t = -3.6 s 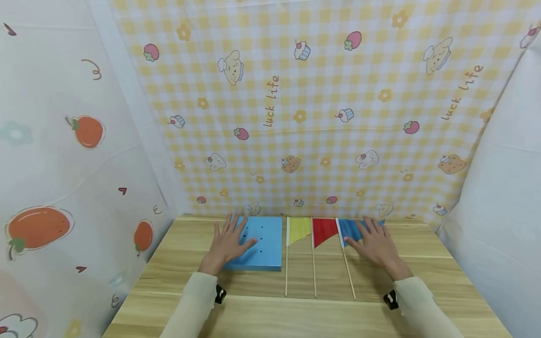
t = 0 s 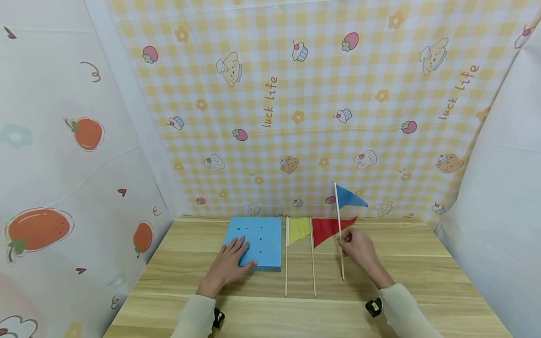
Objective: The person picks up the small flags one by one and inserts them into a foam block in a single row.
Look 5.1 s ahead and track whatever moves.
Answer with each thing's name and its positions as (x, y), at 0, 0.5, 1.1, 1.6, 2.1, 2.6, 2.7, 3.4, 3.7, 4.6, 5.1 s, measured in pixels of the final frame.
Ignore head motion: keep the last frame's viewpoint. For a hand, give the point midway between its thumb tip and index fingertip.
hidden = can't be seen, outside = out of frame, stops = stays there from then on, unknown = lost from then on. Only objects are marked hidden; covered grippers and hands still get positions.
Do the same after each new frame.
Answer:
blue pennant flag: (343, 201) (329, 183) (304, 172) (282, 178) (264, 172) (262, 175) (261, 177) (259, 183) (258, 184) stops
right hand: (339, 242) (318, 226) (296, 214) (276, 207) (260, 203) (256, 203) (256, 204) (256, 210) (255, 212) (286, 216) (310, 232)

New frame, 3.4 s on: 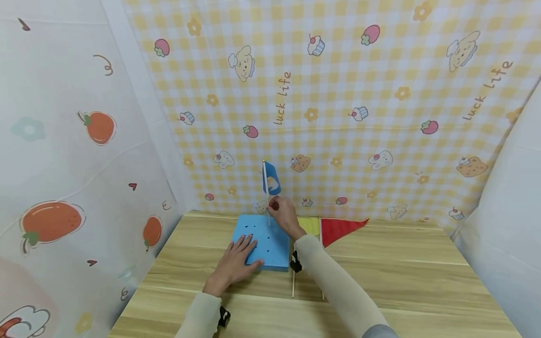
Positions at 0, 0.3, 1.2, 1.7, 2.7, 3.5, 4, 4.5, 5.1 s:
red pennant flag: (330, 231) (330, 231) (330, 231) (330, 231) (333, 233) (332, 234) (334, 233) (332, 226) (326, 215)
right hand: (264, 208) (264, 210) (296, 216) (320, 233) (319, 264) (325, 268) (325, 269) (327, 261) (323, 253)

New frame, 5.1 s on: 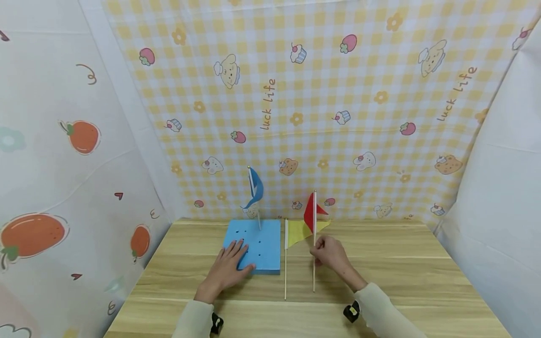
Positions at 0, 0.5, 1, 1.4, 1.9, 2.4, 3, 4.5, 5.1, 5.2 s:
red pennant flag: (313, 214) (312, 199) (303, 184) (288, 180) (274, 176) (266, 179) (262, 188) (260, 195) stops
right hand: (313, 254) (307, 245) (294, 235) (281, 228) (268, 222) (259, 218) (253, 216) (253, 224) stops

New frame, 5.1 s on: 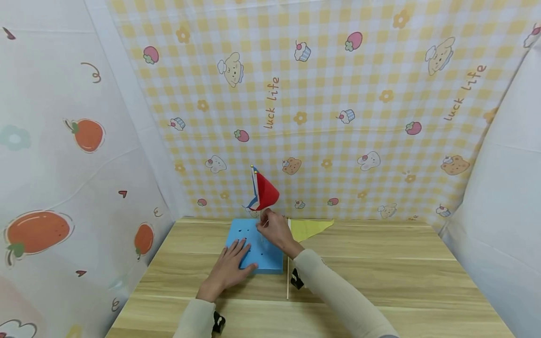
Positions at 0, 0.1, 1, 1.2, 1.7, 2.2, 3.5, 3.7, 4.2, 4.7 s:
right hand: (255, 224) (255, 224) (255, 226) (255, 225) (254, 226) (257, 226) (289, 247) (293, 256) (290, 264) (298, 267)

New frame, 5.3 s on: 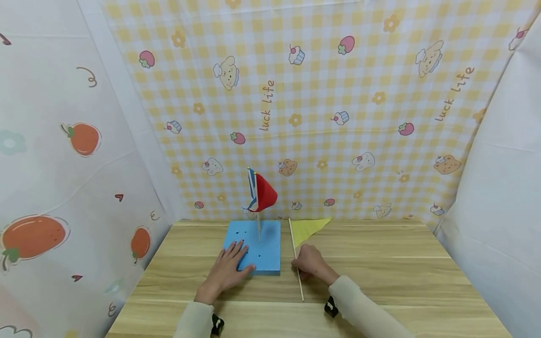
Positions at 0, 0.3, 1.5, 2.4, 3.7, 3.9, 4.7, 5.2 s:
yellow pennant flag: (300, 231) (302, 230) (297, 206) (294, 196) (269, 189) (263, 190) (249, 195) (249, 197)
right hand: (295, 270) (296, 269) (298, 247) (293, 239) (267, 232) (264, 231) (254, 234) (252, 234)

